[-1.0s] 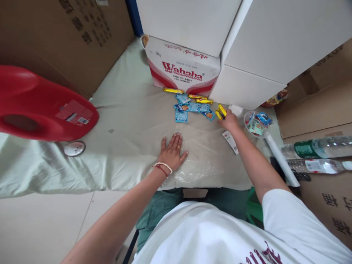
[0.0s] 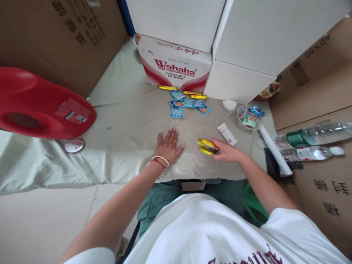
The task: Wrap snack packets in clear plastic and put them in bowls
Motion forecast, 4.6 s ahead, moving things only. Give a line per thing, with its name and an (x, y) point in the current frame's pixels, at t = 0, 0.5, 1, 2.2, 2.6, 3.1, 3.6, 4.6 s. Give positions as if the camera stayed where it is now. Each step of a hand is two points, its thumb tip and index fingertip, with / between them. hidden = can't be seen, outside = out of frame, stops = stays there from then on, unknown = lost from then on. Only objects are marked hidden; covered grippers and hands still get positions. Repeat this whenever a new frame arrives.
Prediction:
bunch of yellow snack bars: (201, 134) (193, 149) (193, 148) (195, 150) (195, 150) (195, 150) (195, 150) (190, 149)
clear plastic wrap sheet: (194, 152) (194, 152) (194, 152) (194, 152) (194, 149) (193, 144) (195, 146) (188, 149)
left hand: (182, 145)/(179, 132) (181, 144)/(179, 132) (181, 144)/(179, 132) (166, 165)/(179, 156) (169, 160)/(173, 159) (161, 143)/(157, 140) (185, 147)/(186, 141) (170, 131)/(167, 132)

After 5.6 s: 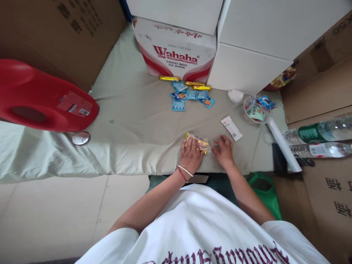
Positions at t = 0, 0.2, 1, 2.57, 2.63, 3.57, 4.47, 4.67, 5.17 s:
bunch of yellow snack bars: (197, 143) (197, 144) (195, 140) (259, 113) (258, 112) (260, 115) stops
clear plastic wrap sheet: (201, 144) (203, 146) (195, 141) (259, 113) stops
white paper card: (232, 128) (232, 128) (232, 128) (232, 128) (232, 128) (215, 125) stops
clear plastic wrap sheet: (236, 95) (236, 95) (236, 95) (236, 95) (236, 95) (236, 95) (224, 108) (221, 112) (206, 138)
left hand: (203, 151)/(198, 139) (202, 152)/(199, 140) (176, 167)/(182, 165) (169, 155)/(169, 151) (170, 155)/(171, 152) (167, 157)/(169, 157) (167, 161)/(172, 159) (170, 154)/(173, 150) (204, 138)/(201, 140)
right hand: (213, 146)/(215, 142) (216, 144)/(216, 144) (179, 145)/(188, 138) (269, 110)/(267, 108) (266, 111)/(264, 108) (222, 124)/(222, 121) unknown

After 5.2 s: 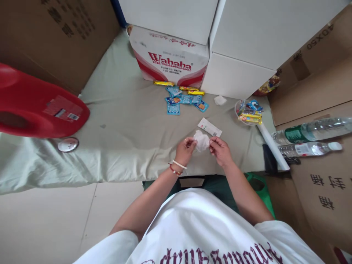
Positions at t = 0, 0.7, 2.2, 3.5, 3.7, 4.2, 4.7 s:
clear plastic wrap sheet: (201, 141) (181, 148) (192, 156) (195, 155) (195, 154) (199, 157) (203, 155)
crumpled clear plastic piece: hidden (230, 87) (222, 103) stops
left hand: (200, 141)/(196, 143) (177, 146)/(174, 150) (192, 156)/(188, 152) (198, 157)/(195, 157) (197, 158)/(193, 159) (185, 160)/(185, 154) (196, 168)/(199, 157)
right hand: (209, 142)/(210, 143) (227, 95)/(226, 94) (197, 155)/(194, 153) (198, 155)/(196, 156) (200, 153)/(198, 154) (206, 148)/(206, 149) (208, 147)/(211, 147)

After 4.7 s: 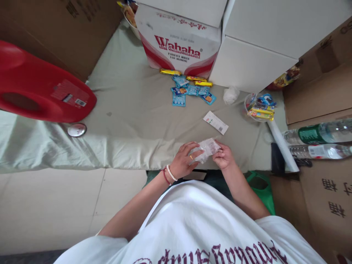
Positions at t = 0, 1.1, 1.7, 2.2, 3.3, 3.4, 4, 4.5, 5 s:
clear plastic wrap sheet: (207, 149) (211, 146) (193, 150) (187, 150) (199, 151) (200, 151) (197, 152) (193, 151) (189, 156)
left hand: (198, 162)/(202, 151) (203, 154)/(195, 145) (185, 140)/(182, 142) (186, 140)/(184, 144) (193, 147)/(189, 150) (195, 148)/(190, 150) (188, 143)/(187, 149) (185, 141)/(182, 145) (184, 143)/(182, 147)
right hand: (212, 142)/(216, 141) (208, 148)/(207, 148) (206, 150)/(204, 150) (188, 156)/(187, 152) (201, 144)/(201, 146) (201, 144)/(201, 146) (204, 144)/(203, 145) (205, 144)/(205, 144) (199, 148)/(199, 148)

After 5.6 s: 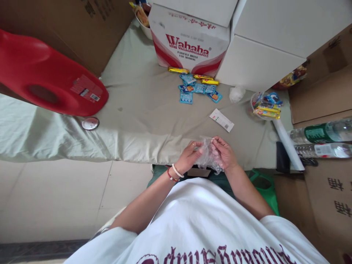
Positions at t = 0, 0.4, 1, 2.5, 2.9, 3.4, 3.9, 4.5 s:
clear plastic wrap sheet: (208, 154) (205, 147) (194, 138) (189, 139) (195, 133) (198, 132) (197, 131) (194, 127)
left hand: (203, 147)/(203, 147) (186, 132)/(184, 135) (179, 117)/(174, 113) (173, 129)/(170, 133) (177, 132)/(178, 127) (184, 127)/(183, 122) (184, 138)/(183, 123) (181, 133)/(181, 119)
right hand: (213, 141)/(213, 142) (225, 134)/(226, 136) (210, 144)/(210, 137) (202, 128)/(200, 125) (212, 118)/(210, 122) (214, 119)/(212, 122) (228, 114)/(225, 116) (218, 130)/(218, 122)

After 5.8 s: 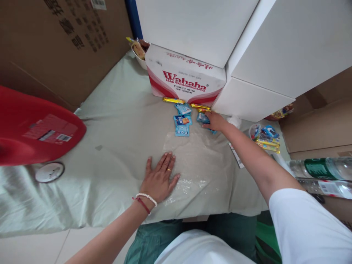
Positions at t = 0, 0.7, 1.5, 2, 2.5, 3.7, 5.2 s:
bunch of blue snack packets: (203, 118) (200, 136) (192, 165) (192, 165) (190, 165) (193, 166) (195, 162)
blue snack packet: (212, 128) (212, 128) (213, 126) (191, 159) (190, 161) (193, 164) (195, 161)
left hand: (177, 175)/(178, 157) (180, 176)/(176, 157) (179, 176)/(176, 157) (180, 176)/(177, 157) (180, 176)/(177, 157) (177, 175)/(175, 157) (166, 156)/(168, 157)
right hand: (203, 126)/(204, 117) (202, 145)/(200, 132) (212, 128)/(215, 128) (194, 169)/(189, 156) (198, 167)/(190, 154) (199, 175)/(194, 156) (209, 154)/(198, 145)

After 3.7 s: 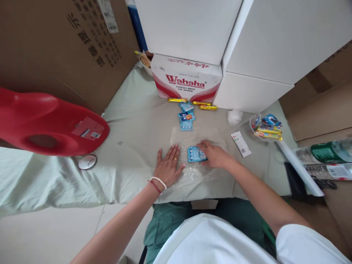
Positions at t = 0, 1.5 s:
left hand: (183, 163)/(180, 148) (173, 148)/(175, 149)
right hand: (202, 162)/(197, 147) (211, 143)/(200, 136)

